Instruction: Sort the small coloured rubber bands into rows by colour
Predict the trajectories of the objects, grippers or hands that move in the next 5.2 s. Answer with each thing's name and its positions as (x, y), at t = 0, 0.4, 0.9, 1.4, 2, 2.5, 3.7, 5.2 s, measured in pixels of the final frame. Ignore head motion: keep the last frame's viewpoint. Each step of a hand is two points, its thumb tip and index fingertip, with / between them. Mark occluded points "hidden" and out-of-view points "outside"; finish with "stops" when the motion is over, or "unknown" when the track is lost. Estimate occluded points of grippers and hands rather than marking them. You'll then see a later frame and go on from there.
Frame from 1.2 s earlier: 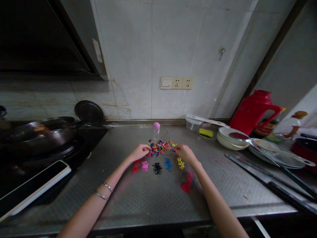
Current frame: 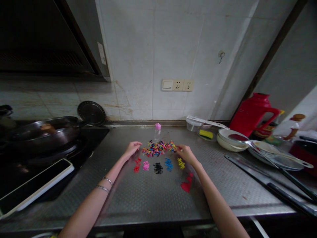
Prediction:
pink rubber band: (176, 148) (156, 150) (146, 157) hidden hidden hidden hidden hidden
yellow rubber band: hidden hidden hidden (176, 154) (182, 159) (183, 159) hidden hidden
left hand: (140, 146)/(142, 145) (140, 147)/(143, 145) (140, 147)/(143, 146) (145, 151)/(145, 150) (143, 150)/(144, 152) (142, 152)/(143, 152) (142, 152)/(143, 153) (143, 156)/(143, 158)
right hand: (178, 150)/(174, 147) (160, 153)/(155, 152) (151, 159)/(145, 158) (180, 157)/(175, 156) (185, 161)/(181, 160) (186, 161)/(182, 160) (188, 161)/(183, 160) (184, 161)/(179, 160)

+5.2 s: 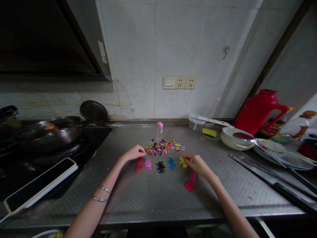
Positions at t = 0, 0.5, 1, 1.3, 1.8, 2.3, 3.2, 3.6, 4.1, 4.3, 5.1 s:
pink rubber band: hidden hidden hidden hidden (167, 150) (169, 152) (152, 154) hidden hidden hidden hidden
red rubber band: hidden hidden hidden hidden hidden hidden hidden hidden (145, 149) (144, 149) (140, 156)
left hand: (145, 154)/(145, 157) (143, 153)/(143, 155) (142, 152)/(143, 155) (141, 153)/(142, 155) (140, 156)/(141, 158) (141, 155)/(141, 157) (140, 151)/(141, 153) (140, 150)/(142, 150) (144, 149)/(145, 150) (143, 148)/(143, 150) (140, 156)/(140, 157)
right hand: (186, 160)/(182, 159) (175, 152)/(171, 154) (184, 160)/(180, 162) (175, 153)/(174, 154) (168, 151)/(170, 152) (169, 151)/(171, 153) (157, 156)/(155, 159) (158, 155)/(155, 157) (167, 150)/(164, 152) (168, 149)/(166, 152) (168, 151)/(167, 152)

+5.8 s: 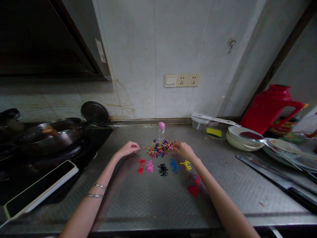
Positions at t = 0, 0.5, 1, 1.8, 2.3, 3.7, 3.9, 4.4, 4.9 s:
pink rubber band: (173, 147) (158, 152) (151, 158) hidden hidden hidden hidden hidden hidden
red rubber band: hidden hidden hidden hidden hidden (147, 150) (145, 149) (141, 156) hidden
left hand: (140, 149)/(140, 151) (139, 148)/(140, 150) (142, 152)/(143, 153) (149, 161)/(149, 162) (143, 153)/(144, 155) (146, 152)/(147, 153) (143, 150)/(144, 152) (140, 156)/(142, 157) (141, 151)/(141, 153)
right hand: (173, 147)/(172, 149) (157, 153)/(155, 155) (154, 159)/(151, 161) (155, 155)/(153, 156) (154, 159)/(152, 162) (176, 148)/(173, 148) (172, 149)/(169, 151) (159, 156)/(154, 153) (159, 153)/(157, 154)

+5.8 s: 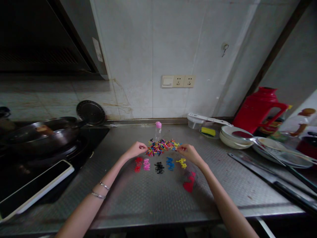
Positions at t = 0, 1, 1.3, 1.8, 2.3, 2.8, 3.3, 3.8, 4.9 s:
pink rubber band: hidden (173, 145) (171, 146) (150, 155) (147, 157) hidden hidden hidden hidden
yellow rubber band: hidden hidden hidden hidden hidden hidden (147, 152) (169, 157) (181, 155)
left hand: (148, 150)/(148, 151) (174, 148)/(174, 149) (171, 146)/(171, 147) (150, 154)/(150, 156) (147, 159)/(147, 160) (146, 157)/(146, 159) (147, 153)/(148, 155) (168, 159)/(169, 159) (180, 155)/(181, 156)
right hand: (180, 150)/(177, 151) (185, 150)/(183, 148) (186, 150)/(183, 149) (185, 151)/(182, 148) (186, 151)/(183, 147) (184, 149)/(183, 149) (187, 156)/(184, 156) (188, 155)/(185, 154) (189, 155)/(185, 154)

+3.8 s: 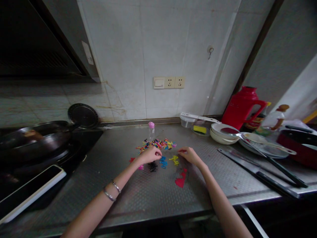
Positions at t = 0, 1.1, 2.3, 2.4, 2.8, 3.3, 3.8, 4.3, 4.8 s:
yellow rubber band: (161, 155) (173, 153) hidden hidden hidden hidden hidden hidden hidden
pink rubber band: hidden hidden hidden hidden (173, 145) (161, 145) (139, 154) hidden hidden
left hand: (160, 157)/(162, 158) (172, 154)/(173, 154) (138, 146)/(138, 148) (138, 146)/(139, 148) (137, 147)/(139, 149) (137, 147)/(138, 148) (136, 148)/(137, 149) (138, 149)/(139, 148) (140, 146)/(140, 147)
right hand: (180, 153)/(178, 152) (181, 153)/(177, 152) (177, 147)/(174, 146) (176, 147)/(174, 146) (176, 147)/(173, 146) (164, 147)/(160, 146) (144, 155)/(138, 155) (156, 149)/(151, 147) (162, 146)/(158, 144)

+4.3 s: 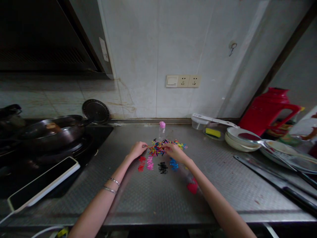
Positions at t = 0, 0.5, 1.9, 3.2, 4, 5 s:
black rubber band: hidden hidden (181, 149) (164, 158) hidden hidden
left hand: (148, 148)/(148, 147) (150, 145)/(150, 146) (178, 149)/(178, 152) (157, 149)/(158, 150) (162, 154)/(163, 156) (161, 157)/(162, 161)
right hand: (167, 150)/(161, 147) (174, 147)/(169, 145) (184, 150)/(182, 150) (166, 159)/(164, 160) (173, 152)/(170, 153) (166, 155)/(168, 154)

